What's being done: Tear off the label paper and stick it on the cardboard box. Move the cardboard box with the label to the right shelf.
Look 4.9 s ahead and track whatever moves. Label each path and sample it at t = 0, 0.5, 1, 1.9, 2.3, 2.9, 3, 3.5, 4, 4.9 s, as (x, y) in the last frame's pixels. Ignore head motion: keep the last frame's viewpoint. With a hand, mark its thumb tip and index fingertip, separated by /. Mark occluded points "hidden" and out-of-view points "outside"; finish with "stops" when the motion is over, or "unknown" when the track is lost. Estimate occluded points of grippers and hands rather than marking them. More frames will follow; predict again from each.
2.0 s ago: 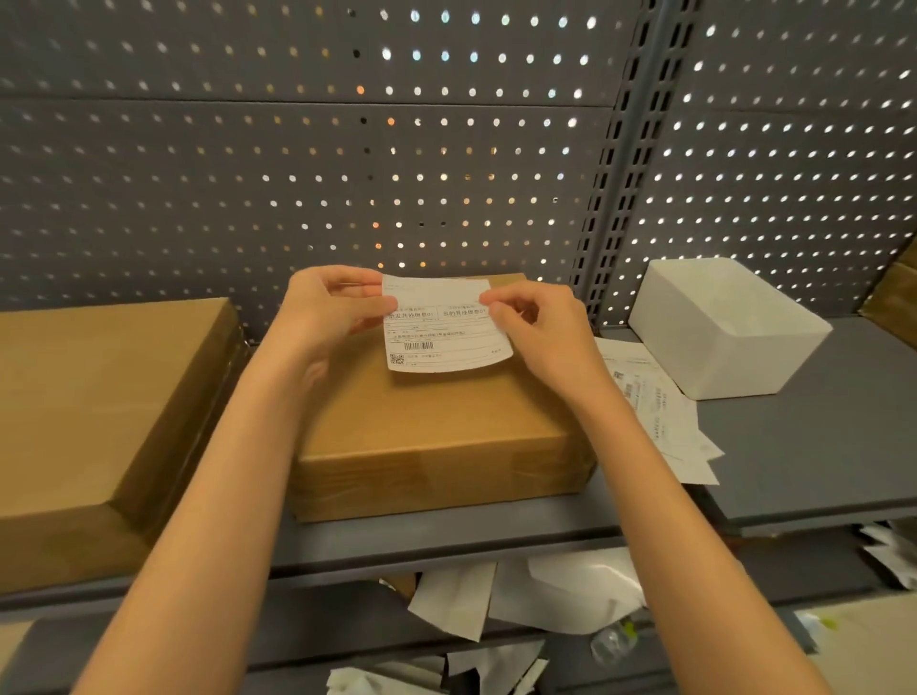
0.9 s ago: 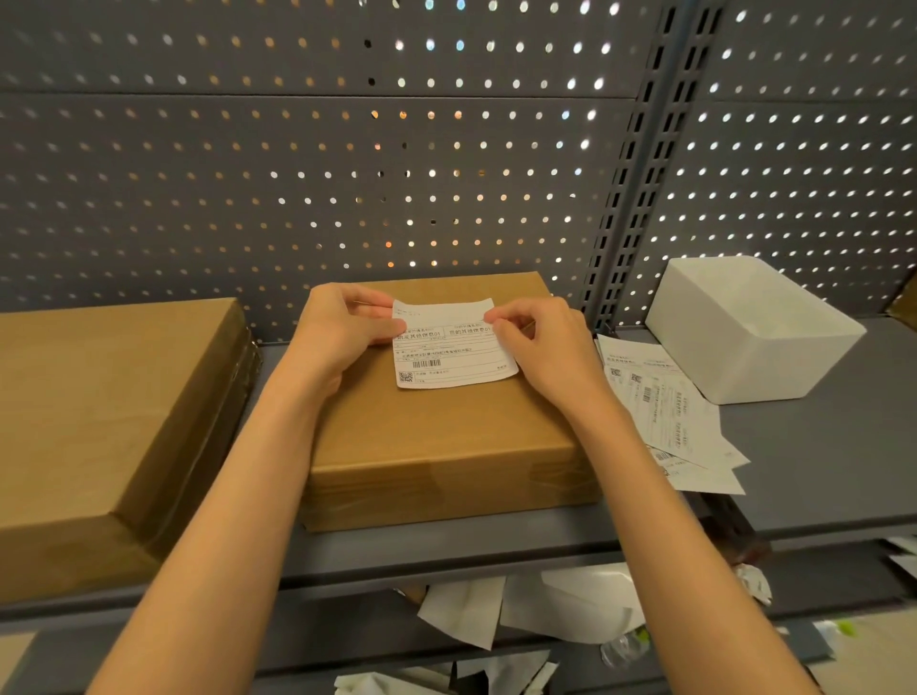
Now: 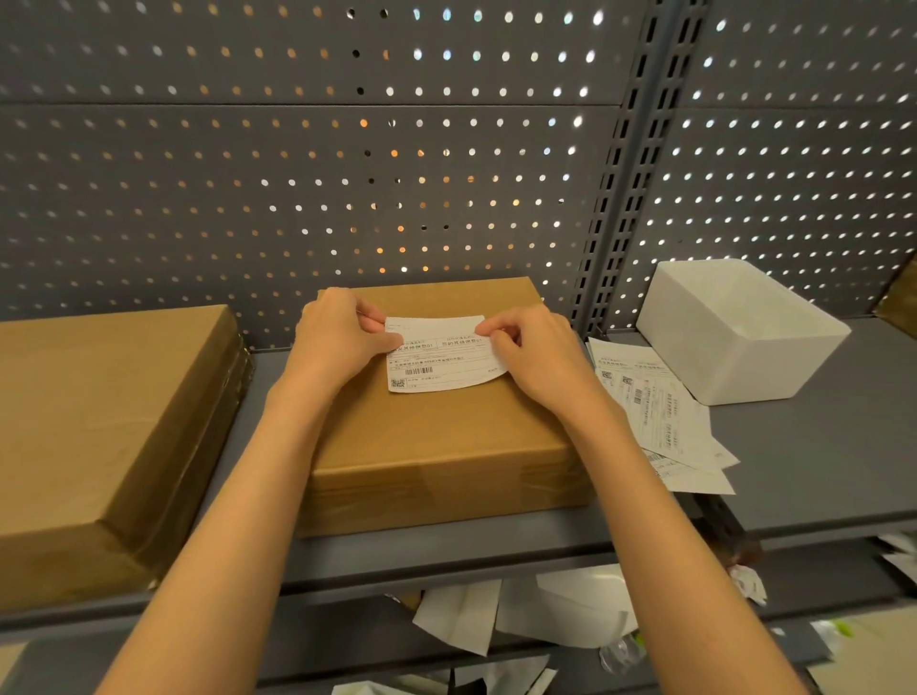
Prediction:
white printed shipping label: (443, 354) (444, 363) (441, 353) (438, 354) (432, 346) (435, 360) (436, 362) (436, 362) (441, 357) (570, 347)
brown cardboard box: (441, 410) (441, 410) (441, 410) (441, 410) (441, 410) (441, 410) (441, 410) (441, 410) (440, 412) (548, 386)
left hand: (400, 334)/(383, 320) (432, 323)/(442, 322) (404, 338)/(407, 326) (398, 373)/(403, 344) (428, 393)/(433, 346) (384, 408)/(392, 363) (382, 410)/(391, 365) (370, 412)/(358, 358) (349, 396)/(333, 391) (402, 435)/(370, 336)
right hand: (501, 322)/(475, 320) (449, 315)/(434, 301) (484, 328)/(477, 314) (494, 363)/(486, 332) (447, 380)/(441, 338) (501, 392)/(492, 353) (510, 392)/(500, 355) (513, 386)/(498, 361) (530, 378)/(566, 366) (723, 458)/(761, 397)

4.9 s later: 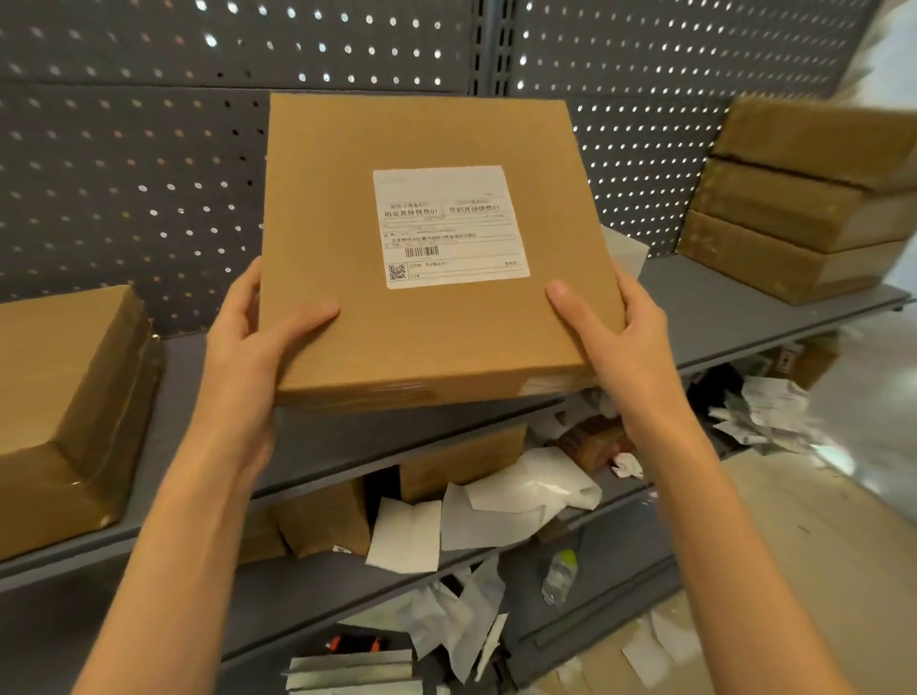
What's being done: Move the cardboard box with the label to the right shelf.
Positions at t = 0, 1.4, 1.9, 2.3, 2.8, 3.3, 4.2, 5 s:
white printed shipping label: (449, 226) outside outside outside outside outside outside outside
brown cardboard box: (437, 251) outside outside (891, 93) (801, 59) (732, 71) (677, 127) (653, 141)
left hand: (337, 303)/(297, 250) outside outside outside outside outside outside outside
right hand: (554, 284)/(574, 251) outside outside outside outside outside outside outside

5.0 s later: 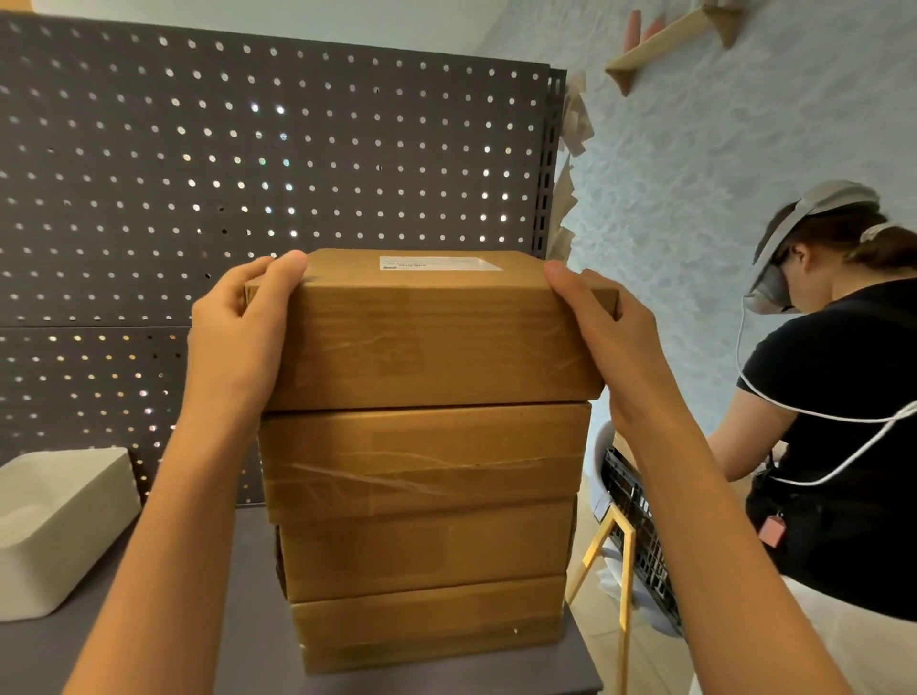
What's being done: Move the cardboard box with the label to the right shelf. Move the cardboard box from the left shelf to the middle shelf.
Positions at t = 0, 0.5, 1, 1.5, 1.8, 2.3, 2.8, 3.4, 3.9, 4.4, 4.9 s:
brown cardboard box: (437, 332) (437, 314) (439, 278) stops
left hand: (295, 244)/(301, 255) (290, 319)/(242, 272) (82, 645)/(54, 597) outside unknown
right hand: (553, 267)/(576, 257) (559, 337)/(591, 271) (427, 596)/(430, 533) outside outside unknown

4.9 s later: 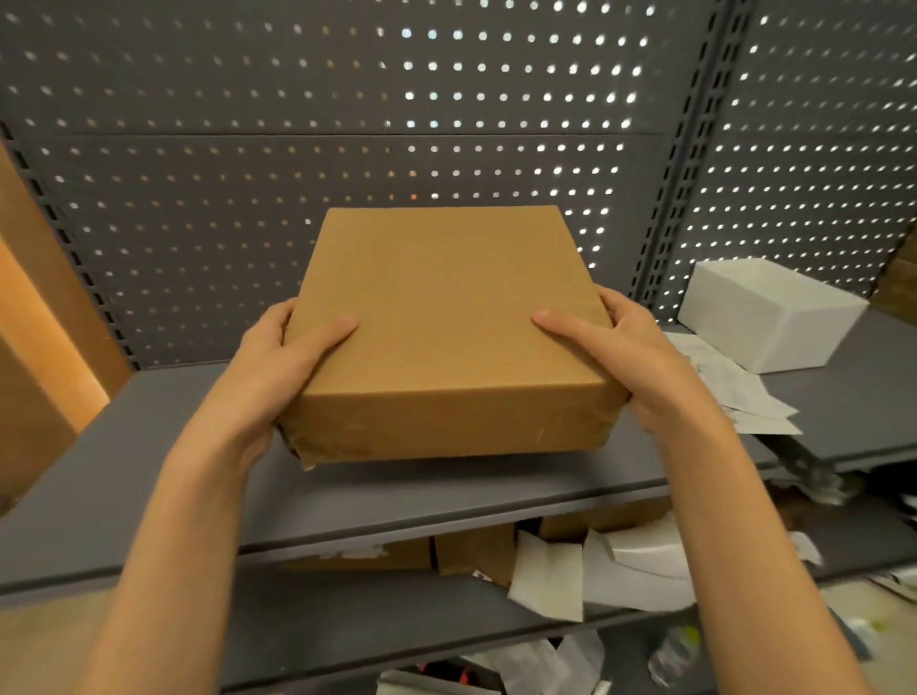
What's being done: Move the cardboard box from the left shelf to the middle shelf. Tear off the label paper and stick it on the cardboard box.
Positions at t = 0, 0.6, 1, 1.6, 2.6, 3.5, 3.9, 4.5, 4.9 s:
brown cardboard box: (451, 337) (566, 371) (544, 381) (533, 378) (481, 379) stops
white printed shipping label: (728, 381) (728, 381) (728, 381) (728, 381) (728, 381) (733, 388) (747, 383) (780, 348) (763, 336)
left hand: (348, 301)/(322, 287) (520, 344)/(469, 338) (498, 350)/(451, 349) (493, 343)/(452, 348) (728, 346)/(705, 334) (720, 376)/(681, 360) (715, 353)/(705, 354) (752, 308)/(753, 314) (719, 310)/(715, 314)
right hand: (537, 304)/(559, 283) (673, 333)/(676, 312) (645, 340)/(644, 326) (633, 329)/(624, 329) (774, 376)/(766, 341) (759, 396)/(738, 357) (763, 380)/(742, 344) (785, 312)/(775, 294) (794, 314)/(787, 289)

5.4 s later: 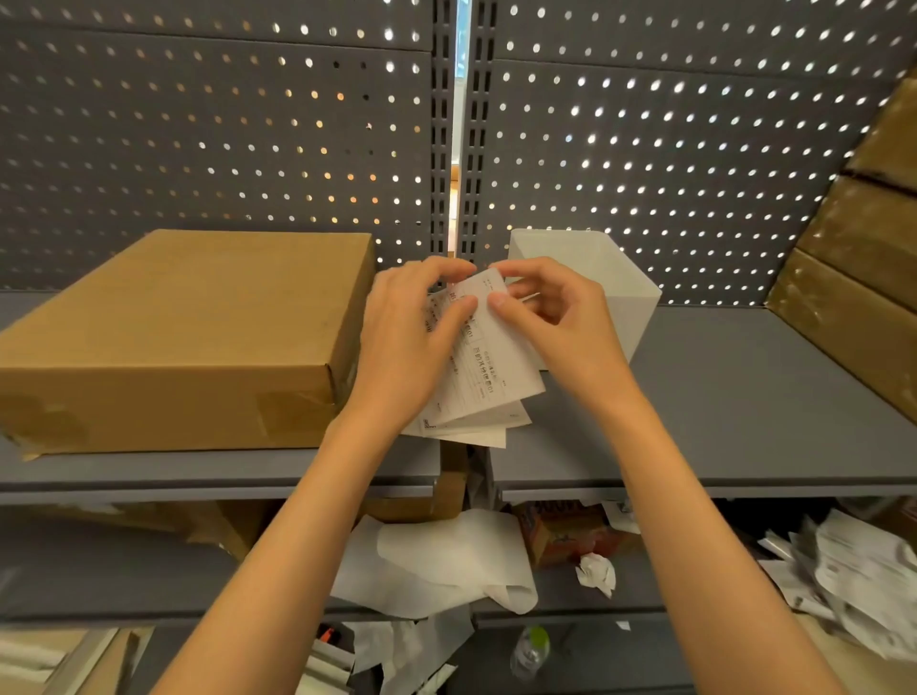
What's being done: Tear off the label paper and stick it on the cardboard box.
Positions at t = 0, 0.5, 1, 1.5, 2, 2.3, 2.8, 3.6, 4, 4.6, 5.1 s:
white printed shipping label: (479, 348) (480, 360) (477, 358) (479, 357) (476, 360) (477, 364) (475, 363) (472, 356) (467, 364) (481, 366) (490, 314)
left hand: (472, 292)/(471, 262) (469, 292)/(471, 283) (468, 288)/(472, 281) (473, 284)/(476, 282) (471, 285)/(475, 283) (472, 288)/(475, 282) (470, 289)/(474, 282) (467, 277)/(475, 276) (461, 278)/(464, 280) (465, 281)/(467, 284) (434, 253)/(434, 256)
right hand: (491, 290)/(489, 269) (485, 291)/(478, 264) (481, 288)/(473, 264) (481, 281)/(476, 269) (480, 281)/(477, 273) (478, 281)/(475, 280) (475, 281)/(471, 287) (477, 261)/(464, 305) (478, 285)/(457, 267) (467, 292)/(464, 282) (491, 307)/(485, 301)

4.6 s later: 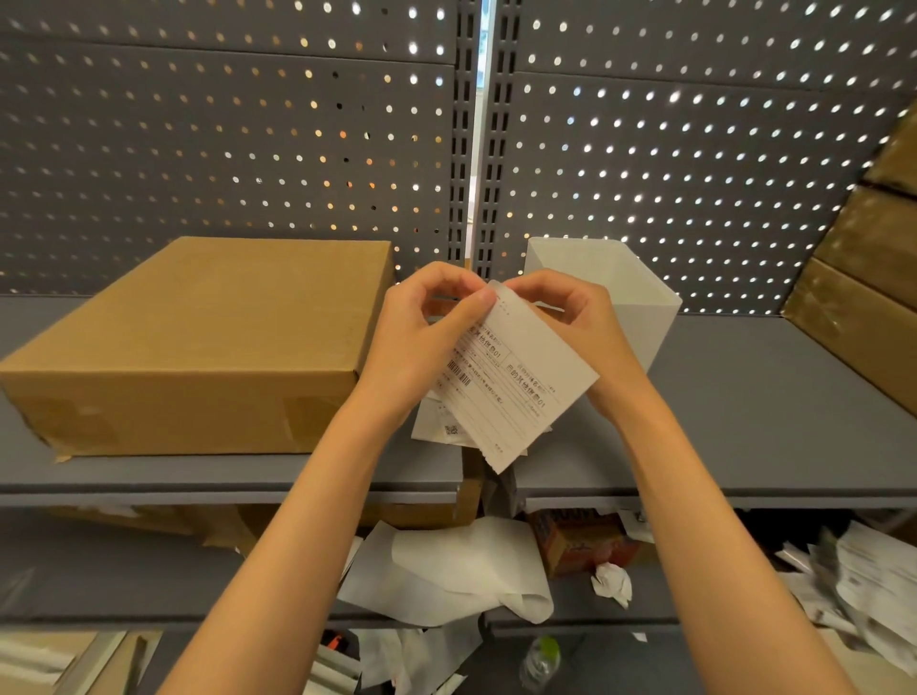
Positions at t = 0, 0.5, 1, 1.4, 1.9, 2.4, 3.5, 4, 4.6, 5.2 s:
white printed shipping label: (507, 373) (517, 321) (485, 280) (469, 280) (454, 265) (445, 252) (470, 256) (478, 243) (367, 256) (228, 204)
blank label backing paper: hidden hidden hidden (545, 285) (543, 296) (572, 311) (608, 256) hidden hidden hidden
left hand: (491, 288)/(493, 291) (462, 261)/(463, 264) (420, 236)/(422, 237) (401, 230)/(403, 235) (386, 226)/(386, 229) (370, 214)/(373, 215) (412, 209)/(412, 208) (416, 195)/(419, 195) (296, 235)/(287, 196) (168, 196)/(168, 159)
right hand: (493, 299)/(490, 289) (514, 315)/(509, 308) (532, 303)/(522, 305) (552, 311)/(548, 317) (581, 313)/(580, 328) (628, 319)/(621, 331) (656, 248)/(669, 246) (563, 214)/(559, 220) (431, 235)/(433, 230) (292, 195)/(293, 175)

